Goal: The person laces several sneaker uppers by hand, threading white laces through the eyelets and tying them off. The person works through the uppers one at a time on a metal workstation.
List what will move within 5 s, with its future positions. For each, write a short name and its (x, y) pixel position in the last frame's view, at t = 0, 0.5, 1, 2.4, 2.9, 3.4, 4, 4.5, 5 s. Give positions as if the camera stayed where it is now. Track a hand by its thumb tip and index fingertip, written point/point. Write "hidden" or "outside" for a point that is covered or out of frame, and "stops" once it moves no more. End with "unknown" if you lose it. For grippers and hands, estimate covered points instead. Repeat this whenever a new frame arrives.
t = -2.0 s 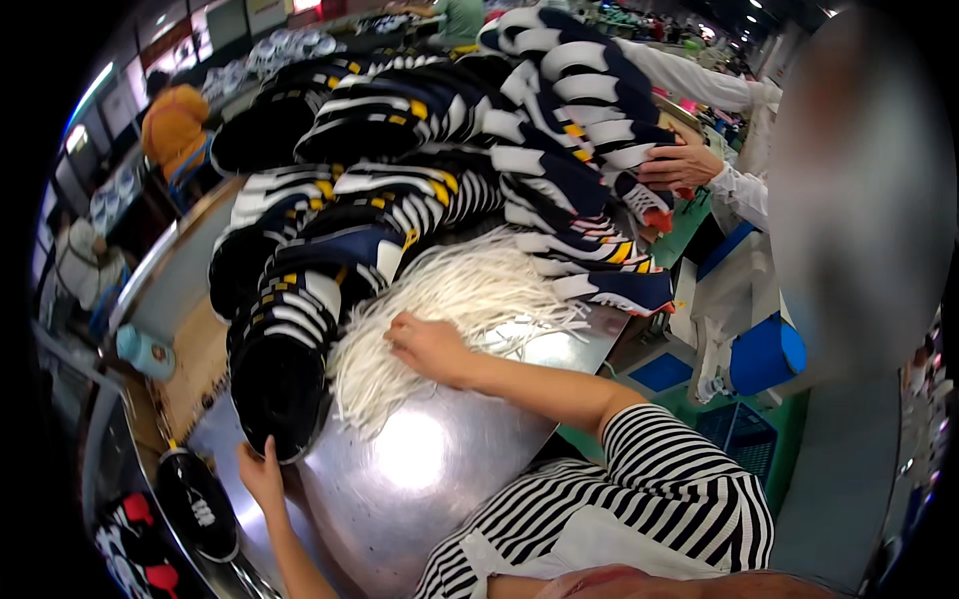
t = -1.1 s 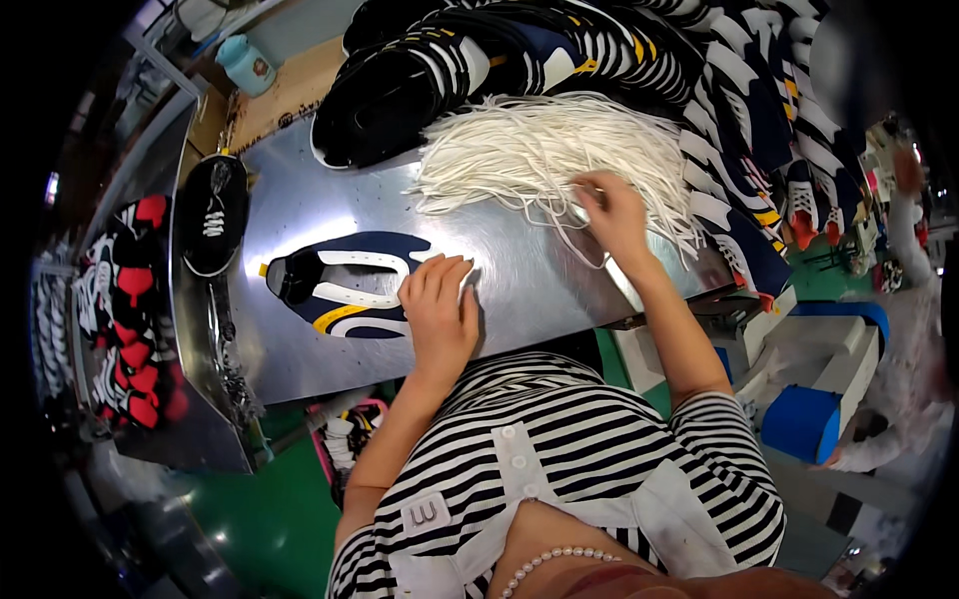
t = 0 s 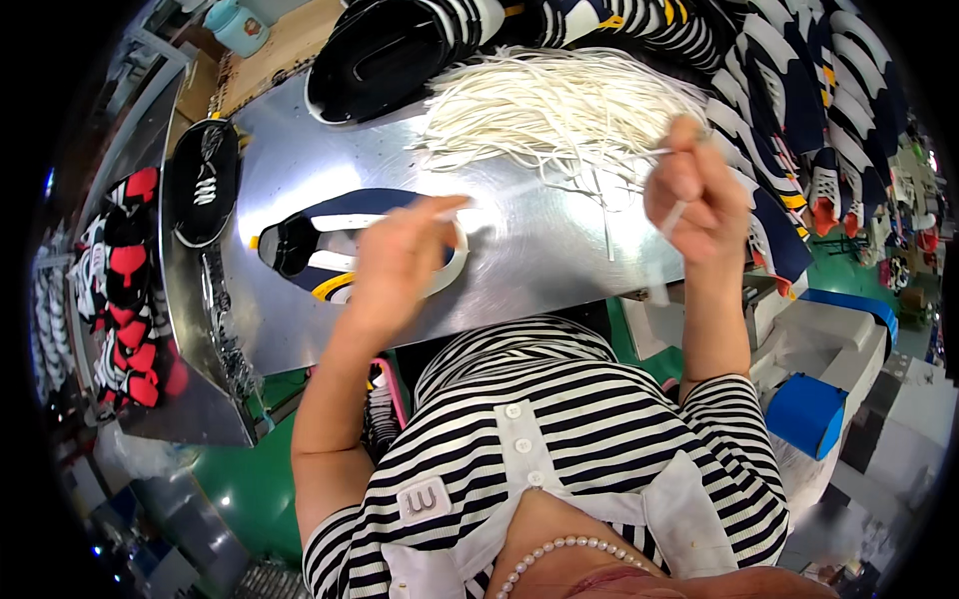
navy and white sneaker upper: (352, 244) (358, 250) (376, 269) (381, 223) (365, 226) (381, 245) (389, 236) (331, 200) (385, 224)
white shoelace: (664, 217) (554, 240) (512, 242) (429, 247) (424, 224) (435, 234) (471, 214) (403, 207) (493, 245)
lacing hook tool: hidden hidden (431, 202) (478, 246) hidden hidden (487, 149) (443, 231) (565, 274)
left hand: (440, 219)/(465, 199) (336, 269)/(327, 252) (389, 219)/(401, 269) (402, 219)/(417, 210) (407, 221)/(416, 211) (424, 237)/(427, 227) (423, 280)/(405, 253) (360, 234)/(354, 216) (402, 253)/(395, 233)
right hand: (704, 148)/(673, 137) (584, 190)/(563, 179) (405, 216)/(407, 215) (447, 248)/(447, 245) (442, 224)/(445, 212) (441, 224)/(446, 209) (453, 168)/(459, 148) (431, 246)/(446, 240) (540, 286)/(538, 283)

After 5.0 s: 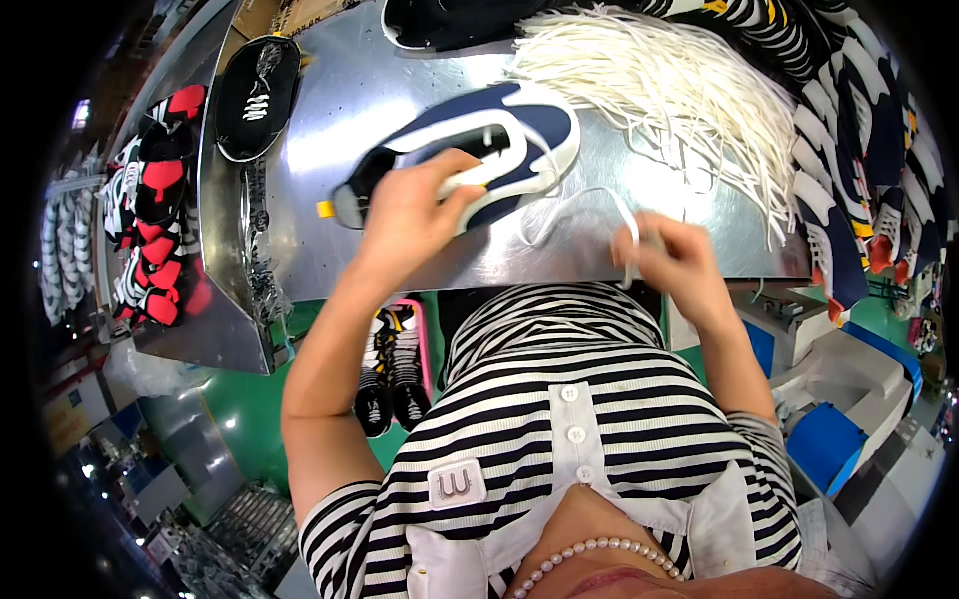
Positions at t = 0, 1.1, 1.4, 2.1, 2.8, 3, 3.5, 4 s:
navy and white sneaker upper: (462, 154) (468, 169) (471, 170) (457, 163) (469, 184) (466, 185) (484, 180) (484, 149)
white shoelace: (577, 198) (531, 138) (535, 135) (533, 244) (539, 253) (538, 256) (336, 221) (531, 175)
lacing hook tool: (647, 244) (561, 189) (571, 172) (596, 130) (589, 152) (580, 152) (605, 142) (585, 158)
left hand: (476, 188)/(471, 166) (517, 162)/(494, 174) (509, 196)/(509, 174) (480, 210)/(483, 200) (494, 193)/(495, 183) (494, 187)/(492, 175) (206, 270)/(204, 271) (529, 137)/(529, 128)
right hand: (620, 250)/(616, 247) (544, 187)/(552, 185) (527, 188)/(538, 175) (543, 146)/(573, 115) (545, 160)/(565, 141) (537, 160)/(556, 141) (570, 146)/(579, 133) (549, 162)/(545, 146)

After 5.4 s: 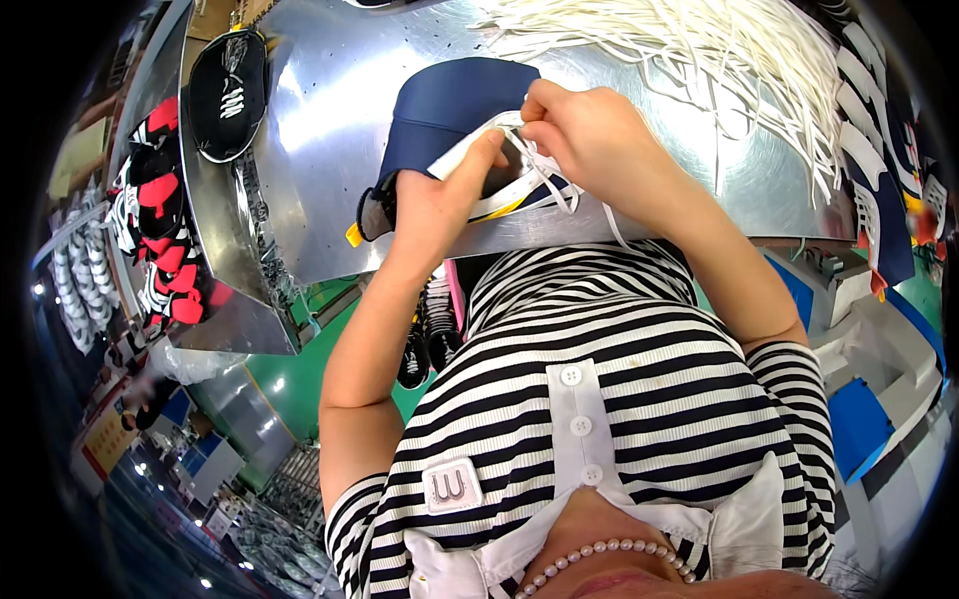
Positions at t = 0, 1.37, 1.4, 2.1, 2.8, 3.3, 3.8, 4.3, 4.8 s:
navy and white sneaker upper: (462, 142) (470, 139) (470, 139) (479, 137) (472, 153) (474, 169) (474, 171) (468, 152) (476, 150)
white shoelace: (547, 177) (543, 143) (535, 139) (513, 143) (514, 173) (540, 173) (513, 165) (508, 151) (514, 145)
lacing hook tool: hidden hidden hidden hidden (534, 154) (533, 112) (562, 161) (577, 165) (592, 168)
left hand: (498, 139)/(498, 140) (498, 175)/(475, 160) (499, 171)/(471, 155) (512, 186)/(497, 171) (517, 205)/(506, 201) (508, 183)/(443, 128) (490, 161)/(450, 128) (474, 154)/(445, 117) (469, 187)/(421, 138)
right hand: (531, 129)/(538, 118) (551, 121)/(545, 97) (549, 143)/(543, 117) (515, 169)/(527, 147) (524, 172)/(514, 159) (493, 132)/(490, 127) (531, 159)/(538, 140) (516, 141)/(525, 115) (562, 181)/(580, 145)

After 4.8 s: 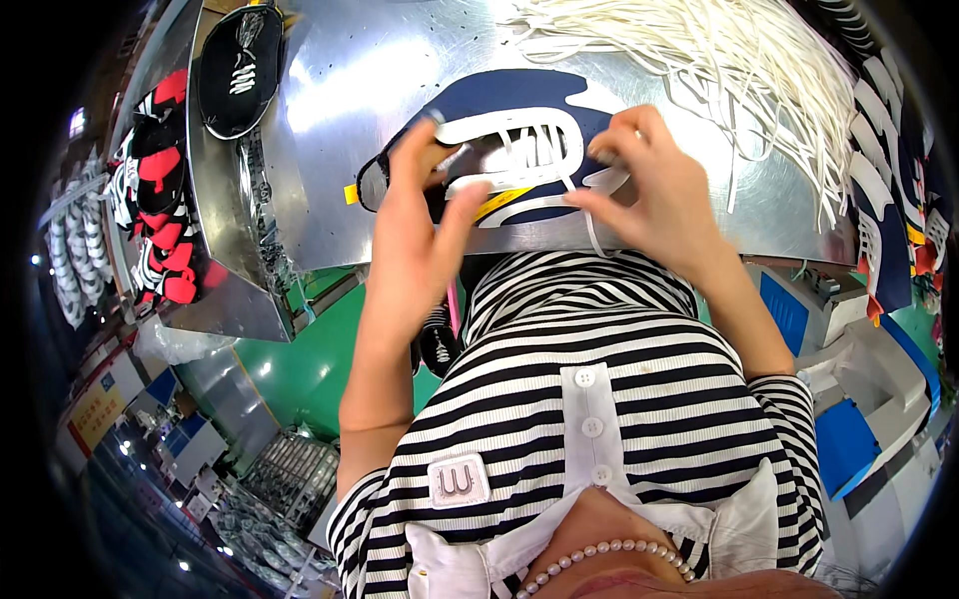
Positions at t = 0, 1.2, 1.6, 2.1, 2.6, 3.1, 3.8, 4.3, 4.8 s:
navy and white sneaker upper: (498, 148) (505, 126) (506, 132) (519, 130) (505, 148) (490, 151) (503, 164) (494, 162) (487, 162)
white shoelace: (536, 147) (558, 128) (563, 124) (576, 137) (551, 163) (538, 179) (543, 165) (549, 161) (516, 173)
lacing hook tool: (611, 177) (616, 119) (603, 108) (611, 175) (690, 172) (555, 137) (582, 109) (584, 126) (594, 114)
left hand: (487, 185)/(441, 131) (533, 158)/(531, 130) (557, 164)/(528, 146) (557, 160)/(529, 149) (536, 188)/(524, 182) (534, 191)/(532, 185) (516, 170)/(463, 123) (521, 153)/(485, 126) (505, 156)/(493, 127)
right hand: (580, 187)/(601, 153) (579, 124)/(583, 111) (574, 107)/(583, 87) (594, 170)/(612, 166) (649, 170)/(653, 147) (545, 162)/(534, 141) (541, 129)/(541, 113) (559, 129)/(558, 111) (522, 150)/(523, 115)

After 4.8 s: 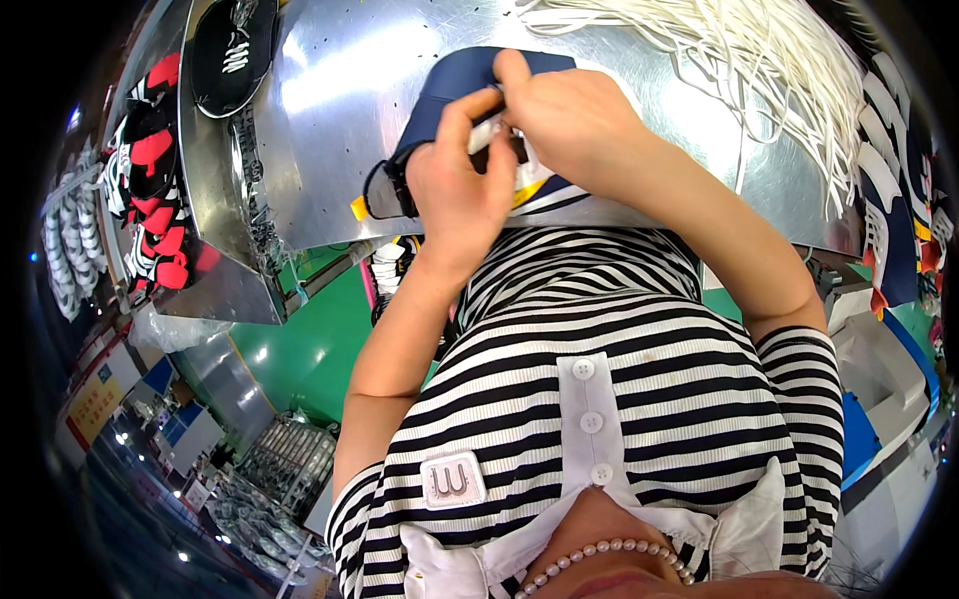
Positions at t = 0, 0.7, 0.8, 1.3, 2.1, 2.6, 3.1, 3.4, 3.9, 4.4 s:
navy and white sneaker upper: (487, 135) (505, 126) (501, 122) (518, 113) (521, 106) (517, 103) (516, 101) (527, 120) (534, 132) (529, 141)
white shoelace: (517, 147) (539, 127) (533, 117) (537, 119) (559, 96) (552, 98) (554, 93) (573, 116) (575, 130) (544, 147)
lacing hook tool: (600, 88) (613, 73) (602, 104) (573, 222) (592, 141) (595, 132) (637, 121) (663, 115) (614, 88) hidden
left hand: (506, 129)/(494, 98) (511, 143)/(488, 87) (511, 126)/(483, 77) (495, 85)/(494, 68) (516, 155)/(505, 126) (540, 140)/(506, 119) (556, 162)/(542, 136) (545, 165)/(539, 138) (538, 157)/(546, 149) (496, 161)/(519, 156)
right hand: (524, 124)/(526, 88) (577, 74)/(573, 57) (556, 103)/(546, 81) (541, 226)/(529, 220) (557, 148)/(562, 145) (557, 122)/(565, 114) (555, 139)/(565, 142) (623, 128)/(627, 112) (592, 94)/(594, 86) (571, 116)/(568, 97)

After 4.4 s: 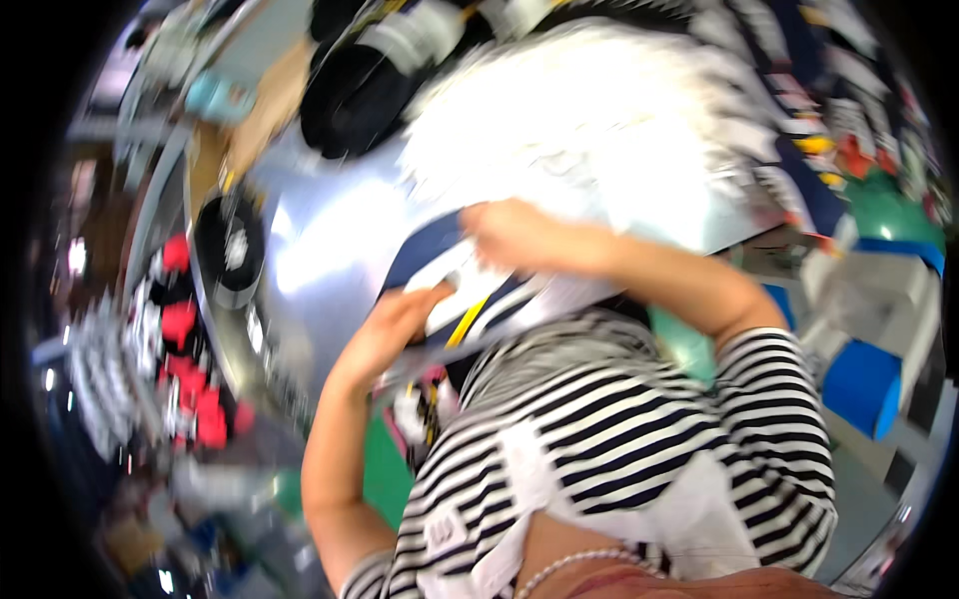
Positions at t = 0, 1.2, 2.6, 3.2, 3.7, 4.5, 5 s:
navy and white sneaker upper: (462, 280) (451, 279) (239, 232) stops
white shoelace: (477, 280) (452, 271) (238, 230) stops
lacing hook tool: hidden hidden hidden (627, 202) (423, 229) (433, 247) (444, 237)
navy and white sneaker upper: (357, 99) (357, 99) (357, 99) (331, 269) (380, 288) (387, 269) (396, 267)
white shoelace: hidden hidden (526, 190) (558, 313) (468, 308) (468, 309) (452, 310)
left hand: (430, 305)/(449, 296) (428, 292)/(438, 281) (300, 171)/(287, 174) (399, 273)/(371, 252) (359, 281)/(357, 296) (389, 257)/(393, 244) (399, 256)/(399, 247)
right hand: (480, 250)/(474, 236) (486, 259)/(484, 240) (513, 274)/(503, 263) (605, 219)/(605, 222) (404, 246)/(406, 239) (415, 263)/(417, 234) (423, 252)/(429, 245)

